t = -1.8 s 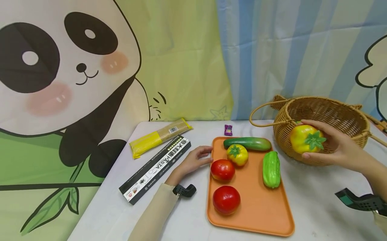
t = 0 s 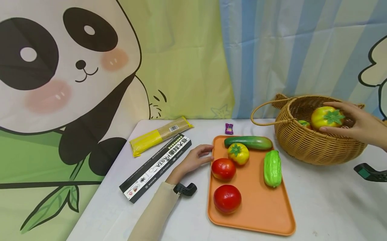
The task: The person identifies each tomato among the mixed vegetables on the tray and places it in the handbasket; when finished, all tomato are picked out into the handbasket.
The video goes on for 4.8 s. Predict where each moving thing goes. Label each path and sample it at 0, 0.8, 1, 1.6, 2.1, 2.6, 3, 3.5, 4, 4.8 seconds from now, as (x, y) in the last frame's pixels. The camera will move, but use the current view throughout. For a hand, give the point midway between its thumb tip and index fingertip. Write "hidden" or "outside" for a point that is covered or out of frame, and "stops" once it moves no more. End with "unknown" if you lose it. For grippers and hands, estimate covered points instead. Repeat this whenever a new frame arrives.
large yellow tomato: (327, 119) (327, 122) (327, 124) (325, 127) (324, 129) (323, 132) hidden hidden hidden hidden
right hand: (323, 116) (325, 118) (324, 121) (321, 126) (322, 129) (319, 128) (318, 127) (318, 123) (322, 121) (299, 125)

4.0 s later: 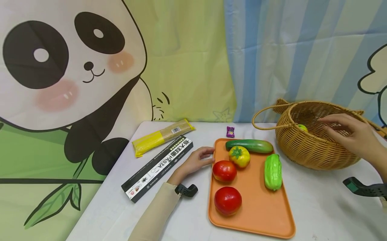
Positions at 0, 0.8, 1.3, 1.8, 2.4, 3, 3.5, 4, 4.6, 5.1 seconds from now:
yellow-red tomato: (239, 157) (239, 157) (239, 157) (239, 157) (239, 157) (240, 158) (245, 163) (246, 164) (249, 161) (254, 155)
right hand: (322, 125) (300, 128) (279, 132) (260, 141) (245, 152) (238, 159) (242, 167) (240, 166) (242, 163) (248, 157)

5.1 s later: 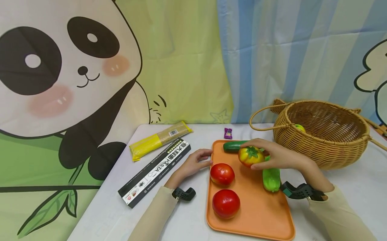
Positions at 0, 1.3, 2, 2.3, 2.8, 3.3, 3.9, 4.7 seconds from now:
yellow-red tomato: (252, 157) (272, 136) (282, 126) (283, 126) (289, 119) (305, 112) (306, 112) hidden
right hand: (245, 158) (268, 137) (278, 125) (279, 125) (286, 118) (301, 109) (300, 109) unknown

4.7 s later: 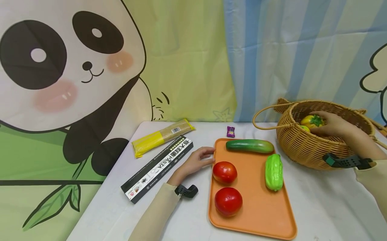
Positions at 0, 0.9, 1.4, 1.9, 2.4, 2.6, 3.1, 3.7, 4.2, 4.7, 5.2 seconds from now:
large red tomato: (229, 202) (229, 202) (229, 202) (229, 202) (229, 202) (229, 202) (229, 202) (229, 202) (229, 206) (232, 214) (234, 212)

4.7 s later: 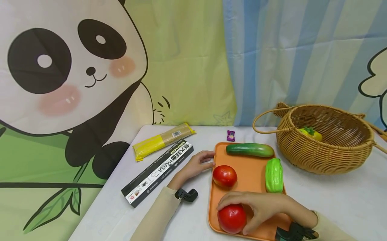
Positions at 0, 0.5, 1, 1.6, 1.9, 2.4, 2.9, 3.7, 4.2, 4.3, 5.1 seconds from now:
large red tomato: (232, 218) (234, 216) (237, 210) (244, 197) (248, 186) (249, 172) (253, 163) (284, 146) (304, 136) (309, 133) (326, 127)
right hand: (230, 222) (231, 220) (234, 214) (240, 200) (243, 188) (245, 173) (250, 164) (281, 148) (303, 137) (307, 133) (325, 123)

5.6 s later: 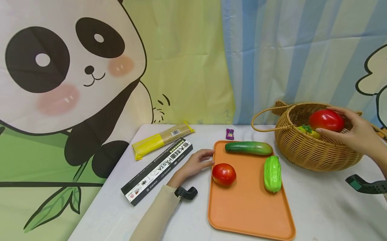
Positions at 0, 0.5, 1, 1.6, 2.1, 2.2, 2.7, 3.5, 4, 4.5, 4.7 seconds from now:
large red tomato: (327, 121) (318, 119) (314, 118) (307, 122) (295, 124) (295, 124) (295, 124) (295, 124) (295, 124) hidden hidden
right hand: (325, 119) (316, 116) (313, 115) (310, 119) (309, 118) (309, 118) (309, 117) (308, 125) (301, 128) (287, 134) (278, 136)

